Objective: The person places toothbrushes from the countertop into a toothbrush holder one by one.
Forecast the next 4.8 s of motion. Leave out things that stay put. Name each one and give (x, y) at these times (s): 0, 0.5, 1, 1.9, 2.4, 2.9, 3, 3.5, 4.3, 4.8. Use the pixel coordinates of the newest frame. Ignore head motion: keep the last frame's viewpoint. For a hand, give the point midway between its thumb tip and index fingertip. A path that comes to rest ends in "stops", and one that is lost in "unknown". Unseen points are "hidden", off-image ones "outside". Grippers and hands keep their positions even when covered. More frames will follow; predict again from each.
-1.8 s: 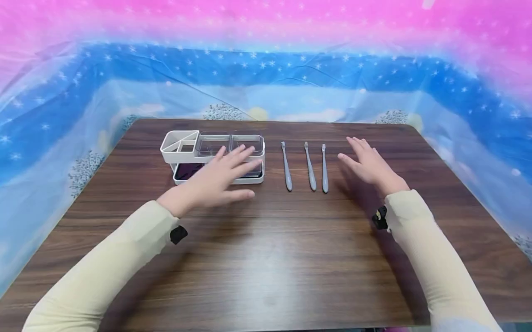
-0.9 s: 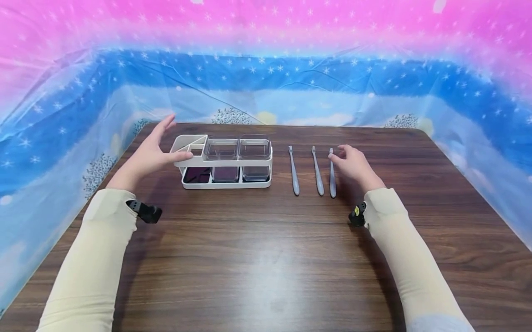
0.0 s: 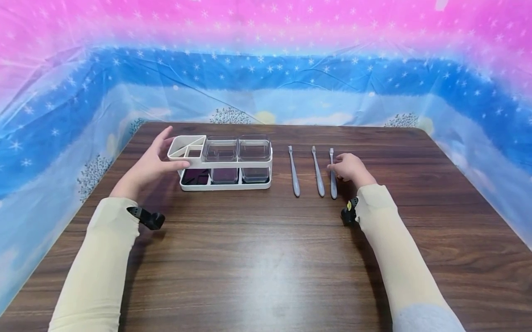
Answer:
gray toothbrush: (332, 173) (332, 173) (333, 173) (336, 159) (324, 123) (279, 94) (266, 94) (221, 100) (201, 109) (196, 127)
right hand: (324, 162) (323, 168) (323, 168) (326, 149) (315, 115) (272, 86) (260, 86) (217, 92) (200, 106) (194, 124)

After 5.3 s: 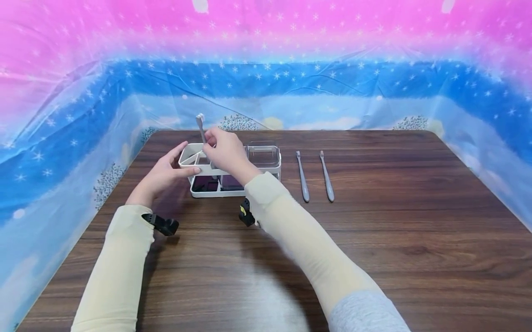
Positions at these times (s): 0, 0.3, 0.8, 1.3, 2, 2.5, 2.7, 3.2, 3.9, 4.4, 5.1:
right hand: (203, 144) (202, 147) (201, 150) (201, 149) (197, 149) (204, 132) (226, 125) (300, 133) (320, 165) (317, 169) (317, 171)

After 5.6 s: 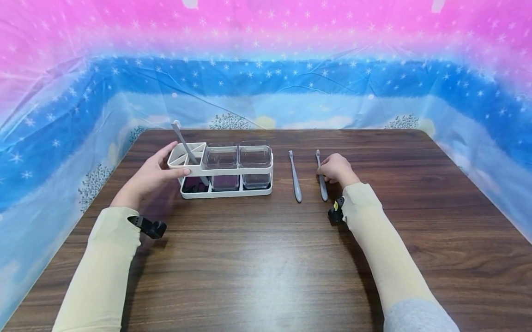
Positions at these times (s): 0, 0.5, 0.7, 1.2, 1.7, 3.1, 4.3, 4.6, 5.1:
gray toothbrush: (321, 175) (323, 174) (324, 171) (323, 145) (301, 126) (209, 121) (203, 129) (201, 134) (200, 143)
right hand: (311, 171) (314, 169) (315, 166) (314, 137) (293, 121) (207, 117) (200, 129) (200, 134) (198, 142)

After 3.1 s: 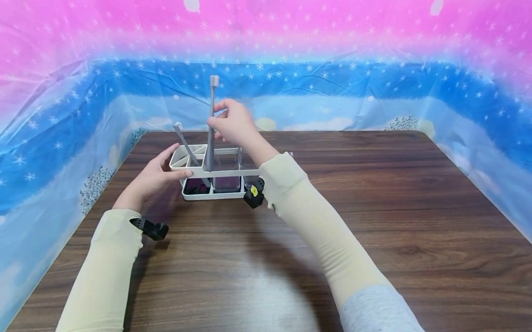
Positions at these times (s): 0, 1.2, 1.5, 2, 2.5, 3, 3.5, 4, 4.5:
gray toothbrush: (211, 123) (204, 131) (203, 136) (201, 145) (202, 152) stops
right hand: (209, 119) (202, 131) (201, 136) (199, 143) (199, 150) (199, 151) (200, 152) (201, 151) (227, 128)

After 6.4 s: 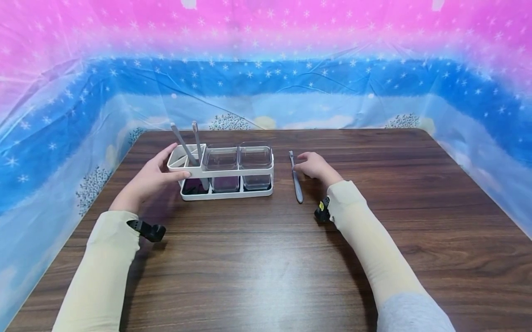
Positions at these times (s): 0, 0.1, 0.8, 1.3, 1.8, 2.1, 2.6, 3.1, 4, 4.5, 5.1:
gray toothbrush: (295, 176) (295, 176) (295, 176) (296, 177) (298, 177) (297, 175) (300, 155) (295, 132) (257, 103) (225, 101) (198, 110)
right hand: (290, 162) (288, 163) (285, 170) (288, 171) (291, 170) (287, 169) (291, 144) (288, 123) (253, 92) (223, 92) (195, 101)

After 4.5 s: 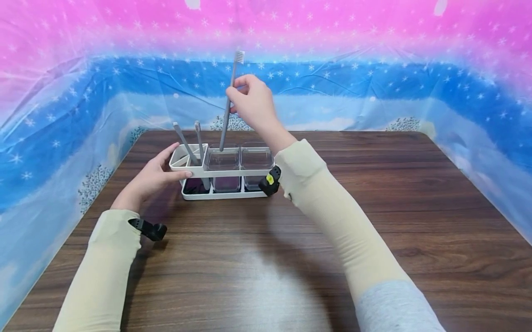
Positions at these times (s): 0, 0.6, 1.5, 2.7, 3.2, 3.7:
gray toothbrush: (229, 101) (202, 110) (191, 139) (193, 160) (192, 161) (190, 163)
right hand: (227, 93) (199, 101) (188, 135) (189, 155) (188, 157) (186, 159)

